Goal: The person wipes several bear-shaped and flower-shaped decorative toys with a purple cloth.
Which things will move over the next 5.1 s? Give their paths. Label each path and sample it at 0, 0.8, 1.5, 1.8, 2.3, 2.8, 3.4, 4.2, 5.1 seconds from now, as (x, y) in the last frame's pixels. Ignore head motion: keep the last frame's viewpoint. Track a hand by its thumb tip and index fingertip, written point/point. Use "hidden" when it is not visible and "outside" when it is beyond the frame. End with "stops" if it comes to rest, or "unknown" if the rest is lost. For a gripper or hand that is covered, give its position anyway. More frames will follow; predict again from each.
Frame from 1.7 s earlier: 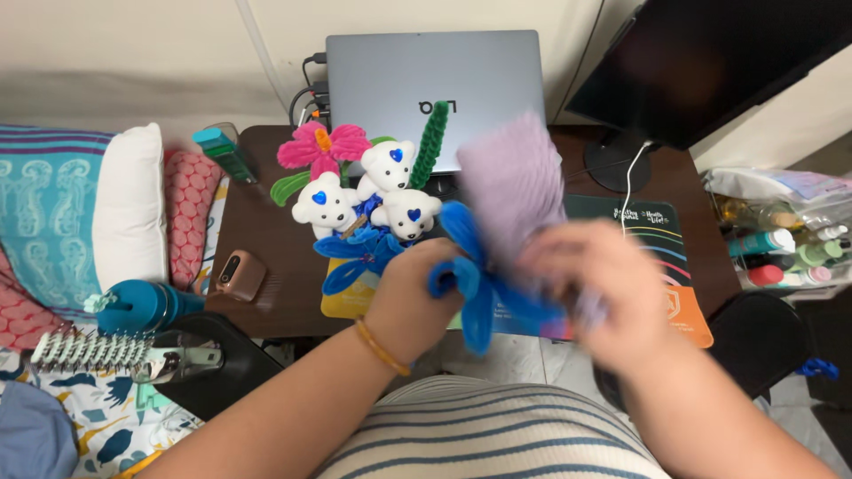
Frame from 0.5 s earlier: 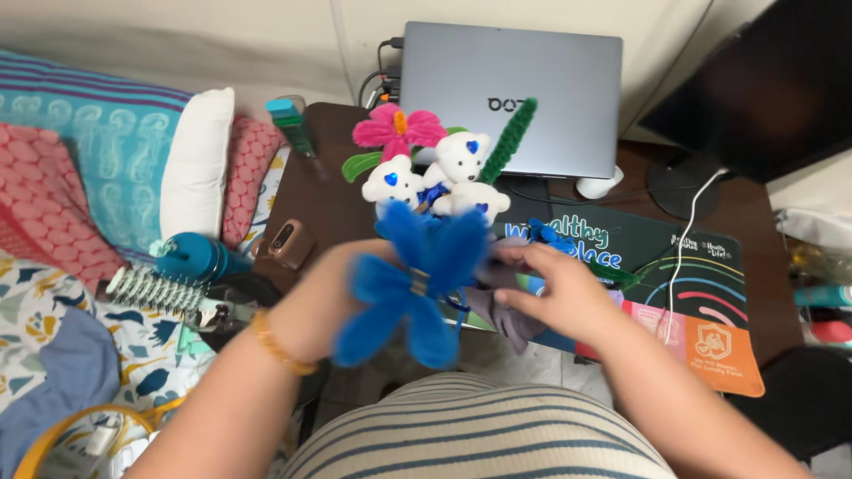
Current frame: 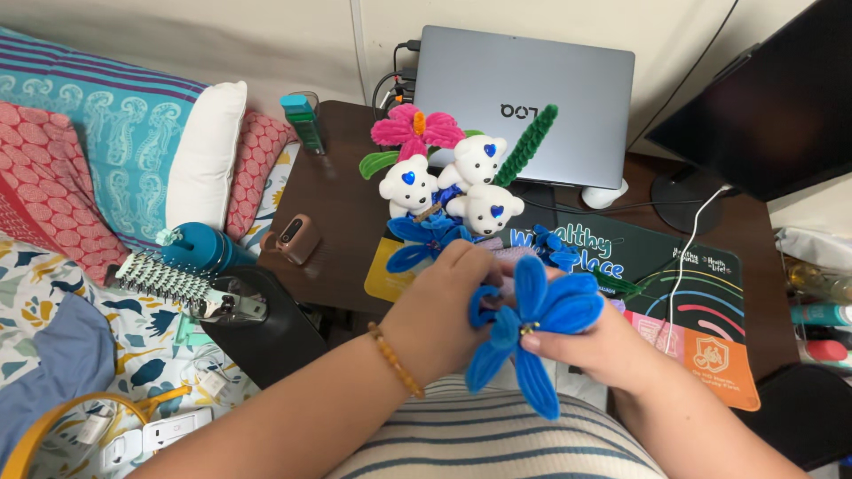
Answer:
light blue pipe-cleaner flower: (528, 327) (567, 181) (539, 184) (535, 186) (520, 192) (520, 198) (490, 216) (509, 209) hidden
dark blue pipe-cleaner flower: (423, 239) (423, 239) (423, 239) (423, 239) (422, 252) (453, 256) (439, 251) (426, 246) (424, 238)
left hand: (503, 323)/(501, 281) (428, 229)/(393, 139) (422, 224)/(396, 165) (455, 339)/(442, 330) (443, 292)/(451, 279) (463, 284)/(453, 227) (474, 267)/(482, 207) (435, 303)/(431, 291) (450, 281)/(443, 260)
right hand: (528, 347)/(507, 286) (583, 187)/(547, 191) (553, 182)/(526, 190) (541, 187)/(511, 192) (515, 197)/(500, 196) (518, 217)/(501, 201) (472, 232)/(464, 224) (476, 282)/(472, 275) (440, 271)/(436, 236)

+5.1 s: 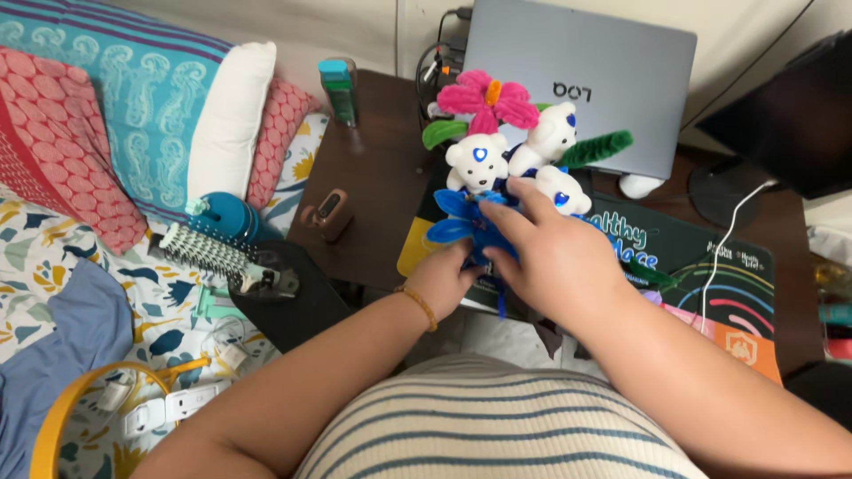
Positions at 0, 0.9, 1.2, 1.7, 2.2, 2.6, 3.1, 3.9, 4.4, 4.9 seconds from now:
dark blue pipe-cleaner flower: (473, 224) (466, 216) (467, 217) (469, 218) (462, 220) (467, 220) (466, 219) (475, 230) (482, 232) (453, 221)
bunch of white toy bears: (528, 161) (528, 161) (528, 161) (528, 161) (528, 161) (528, 161) (528, 161) (502, 152) (498, 153) (517, 157)
left hand: (482, 269)/(475, 246) (454, 210)/(447, 195) (458, 198)/(446, 173) (463, 213)/(451, 185) (458, 247)/(451, 261) (462, 241)/(462, 228) (452, 213)/(444, 196) (449, 226)/(438, 209) (456, 228)/(435, 202) (457, 225)/(449, 204)
right hand: (491, 260)/(490, 222) (505, 247)/(483, 225) (504, 247)/(482, 224) (501, 256)/(479, 225) (498, 256)/(478, 222) (502, 248)/(480, 225) (498, 256)/(478, 227) (486, 184)/(463, 139) (483, 190)/(462, 137) (476, 229)/(472, 216)

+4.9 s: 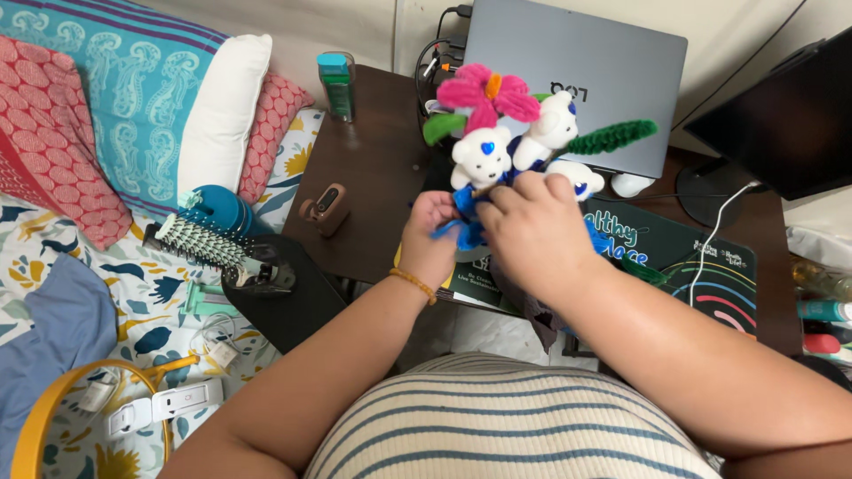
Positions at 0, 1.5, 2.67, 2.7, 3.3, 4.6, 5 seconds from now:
dark blue pipe-cleaner flower: (466, 221) (466, 233) (489, 245) (490, 245) (504, 246) stops
pink pipe-cleaner flower: (489, 93) (489, 93) (489, 93) (489, 93) (447, 82) (478, 82) (476, 87)
bunch of white toy bears: (535, 154) (535, 154) (517, 167) (518, 167) (520, 167) (513, 174) (511, 165)
left hand: (462, 224)/(455, 203) (449, 191)/(453, 173) (450, 189)/(430, 154) (453, 191)/(435, 161) (453, 168)/(450, 132) (490, 211)/(473, 157) (507, 203)/(484, 161)
right hand: (488, 229)/(485, 216) (489, 231)/(478, 206) (489, 211)/(482, 163) (489, 211)/(481, 163) (492, 219)/(483, 171) (506, 143)/(463, 122) (543, 161)/(488, 131)

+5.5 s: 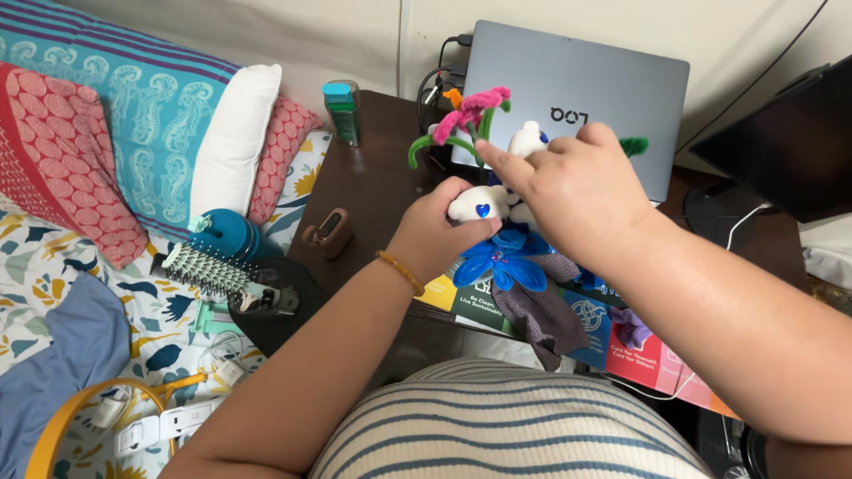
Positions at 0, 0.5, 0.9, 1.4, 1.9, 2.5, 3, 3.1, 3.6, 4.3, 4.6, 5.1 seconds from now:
pink pipe-cleaner flower: (470, 112) (470, 112) (455, 125) (418, 110) (429, 117) (461, 137) (459, 166) (459, 162) (458, 152) stops
bunch of white toy bears: (509, 184) (523, 197) stops
left hand: (497, 227)/(481, 201) (448, 172)/(454, 168) (479, 183)/(484, 178) (465, 154)/(463, 159) (466, 163)/(459, 162) (474, 201)/(462, 193) (465, 224)/(472, 201) (445, 218)/(453, 199) (390, 342)/(393, 340) (456, 251)/(456, 234) (446, 227)/(450, 217) (443, 259)/(436, 259)
right hand: (537, 189)/(486, 139) (625, 135)/(619, 87) (629, 111)/(603, 99) (624, 156)/(580, 148) (549, 83)/(516, 94) (474, 154)/(446, 132) (475, 173)/(427, 158) (475, 153)/(429, 142) (630, 227)/(617, 215) (503, 266)/(502, 256) stops

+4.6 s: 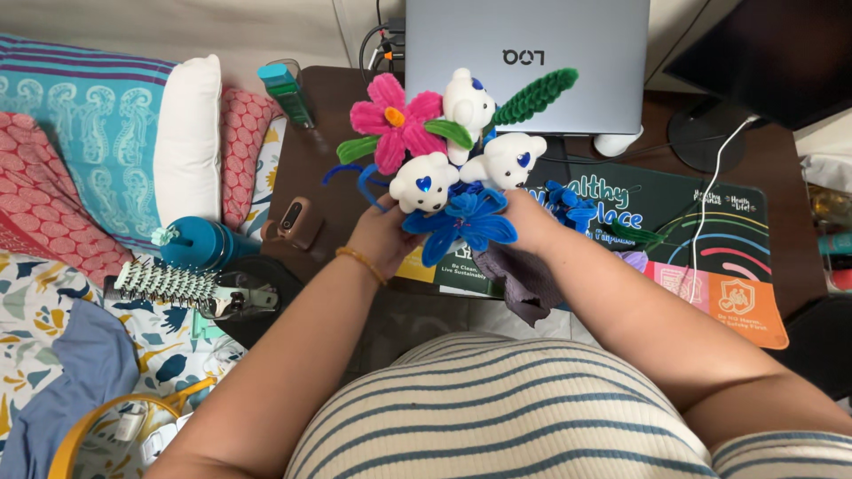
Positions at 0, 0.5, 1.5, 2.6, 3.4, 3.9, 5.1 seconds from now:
left hand: (410, 201)/(414, 189) (411, 234)/(405, 235) (432, 288)/(426, 270) (402, 228)/(416, 234) (420, 234)/(426, 224) (395, 216)/(397, 212) (408, 241)/(412, 220)
right hand: (469, 230)/(469, 216) (470, 228)/(473, 222) (444, 281)/(438, 268) (492, 248)/(480, 245) (489, 220)/(485, 213) (486, 215)/(478, 209) (465, 223)/(456, 220)

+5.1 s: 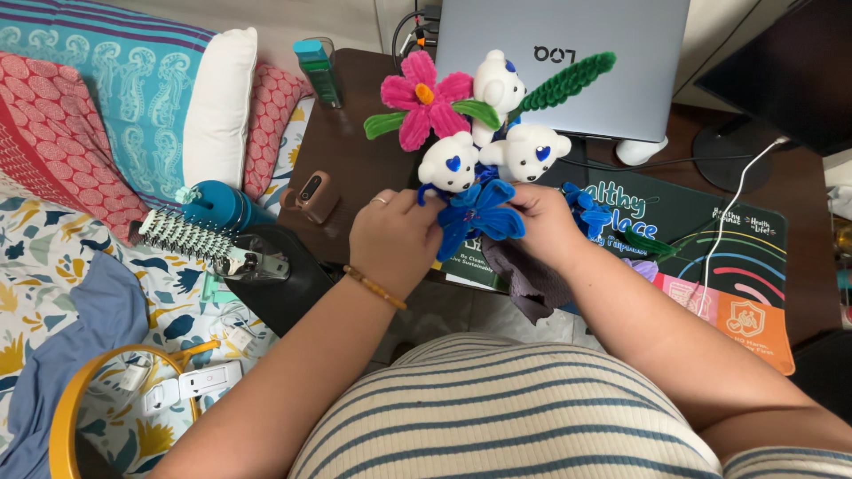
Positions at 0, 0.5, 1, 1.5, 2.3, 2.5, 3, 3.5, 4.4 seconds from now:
dark blue pipe-cleaner flower: (478, 213) (483, 216) (477, 221) (481, 222) (478, 234) (472, 227) (465, 210) (465, 214) (480, 207)
left hand: (435, 220)/(440, 201) (455, 214)/(449, 211) (455, 198)/(455, 187) (459, 206)/(473, 197) (458, 212)/(468, 202) (444, 210)/(453, 202) (426, 197)/(434, 196) (446, 224)/(424, 200) (414, 226)/(405, 204)
right hand: (489, 211)/(481, 207) (489, 219)/(480, 209) (489, 221)/(486, 218) (491, 218)/(486, 217) (492, 206)/(486, 199) (501, 201)/(501, 204) (510, 200)/(506, 202) (504, 234)/(515, 201) (679, 260)/(661, 237)

